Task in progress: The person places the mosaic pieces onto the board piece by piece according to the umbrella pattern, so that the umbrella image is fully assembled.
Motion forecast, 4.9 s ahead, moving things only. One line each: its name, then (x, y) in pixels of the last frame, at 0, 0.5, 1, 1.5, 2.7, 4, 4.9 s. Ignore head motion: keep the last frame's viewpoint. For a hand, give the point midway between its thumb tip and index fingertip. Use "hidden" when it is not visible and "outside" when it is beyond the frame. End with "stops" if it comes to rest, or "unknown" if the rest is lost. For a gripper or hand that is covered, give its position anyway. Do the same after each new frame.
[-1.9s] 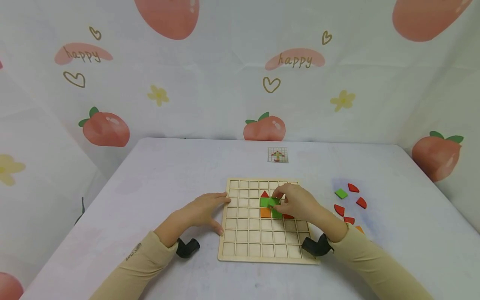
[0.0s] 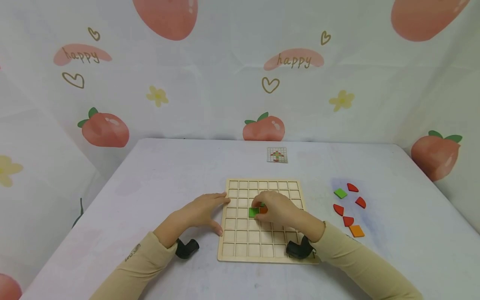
red quarter-circle tile: (352, 187) (352, 187) (352, 187) (352, 187) (348, 183) (282, 194) (255, 201)
right hand: (252, 215) (281, 200) (327, 182) (350, 185) (345, 188) (279, 199) (252, 204)

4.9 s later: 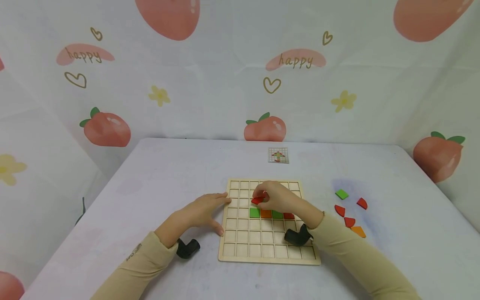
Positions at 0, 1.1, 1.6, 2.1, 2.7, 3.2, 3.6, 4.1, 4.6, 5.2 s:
red quarter-circle tile: (362, 203) (362, 203) (362, 203) (362, 203) (362, 203) (362, 203) (362, 203) (362, 202) (361, 201) (340, 188)
right hand: (253, 205) (253, 207) (253, 206) (253, 206) (278, 193) (329, 187) (357, 197) (361, 205) (361, 204) (337, 194)

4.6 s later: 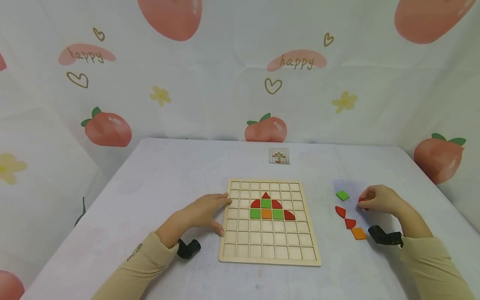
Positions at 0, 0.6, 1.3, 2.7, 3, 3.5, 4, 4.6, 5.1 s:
red quarter-circle tile: (362, 202) (341, 189) (299, 197) (251, 212) (245, 212) stops
right hand: (361, 205) (338, 194) (296, 201) (246, 215) (241, 216) (240, 217) (241, 218) (252, 209) (289, 198)

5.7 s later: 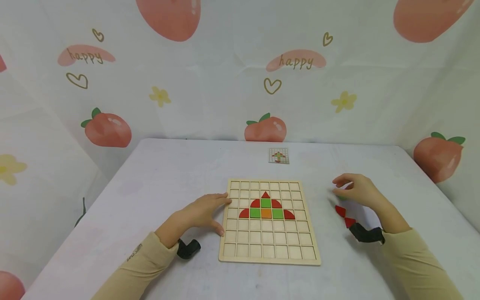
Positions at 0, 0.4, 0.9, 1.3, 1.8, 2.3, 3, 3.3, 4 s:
green square tile: (342, 194) (342, 194) (341, 194) (334, 191) (313, 197) (291, 212) (273, 224) (268, 226) (267, 225)
right hand: (332, 189) (341, 197) (342, 197) (334, 194) (311, 201) (290, 215) (271, 228) (267, 229) (266, 228)

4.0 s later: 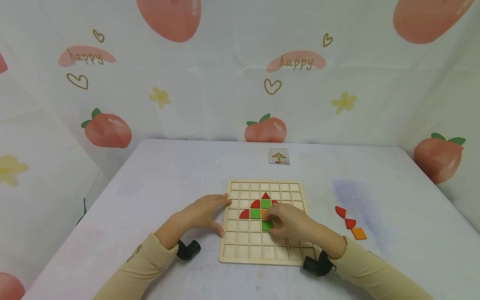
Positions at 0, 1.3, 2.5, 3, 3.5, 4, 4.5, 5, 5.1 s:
orange square tile: (359, 233) (359, 233) (357, 232) (356, 231) (341, 227) (310, 227) (288, 233) (274, 239) (273, 239)
right hand: (266, 228) (321, 202) (361, 236) (358, 235) (344, 233) (312, 231) (288, 238) (275, 241) (273, 242)

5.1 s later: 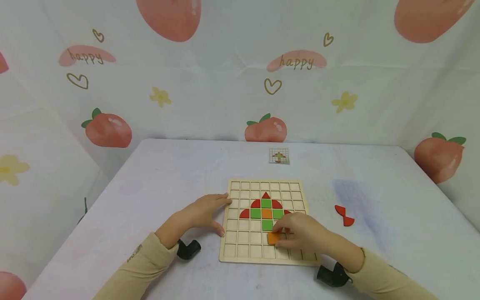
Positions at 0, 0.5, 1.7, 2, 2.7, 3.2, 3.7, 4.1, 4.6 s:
red quarter-circle tile: (341, 211) (341, 211) (341, 211) (341, 211) (340, 210) (336, 208) (314, 212) (291, 227) (275, 246)
right hand: (273, 242) (268, 242) (312, 209) (334, 211) (339, 215) (336, 215) (313, 217) (290, 232) (272, 251)

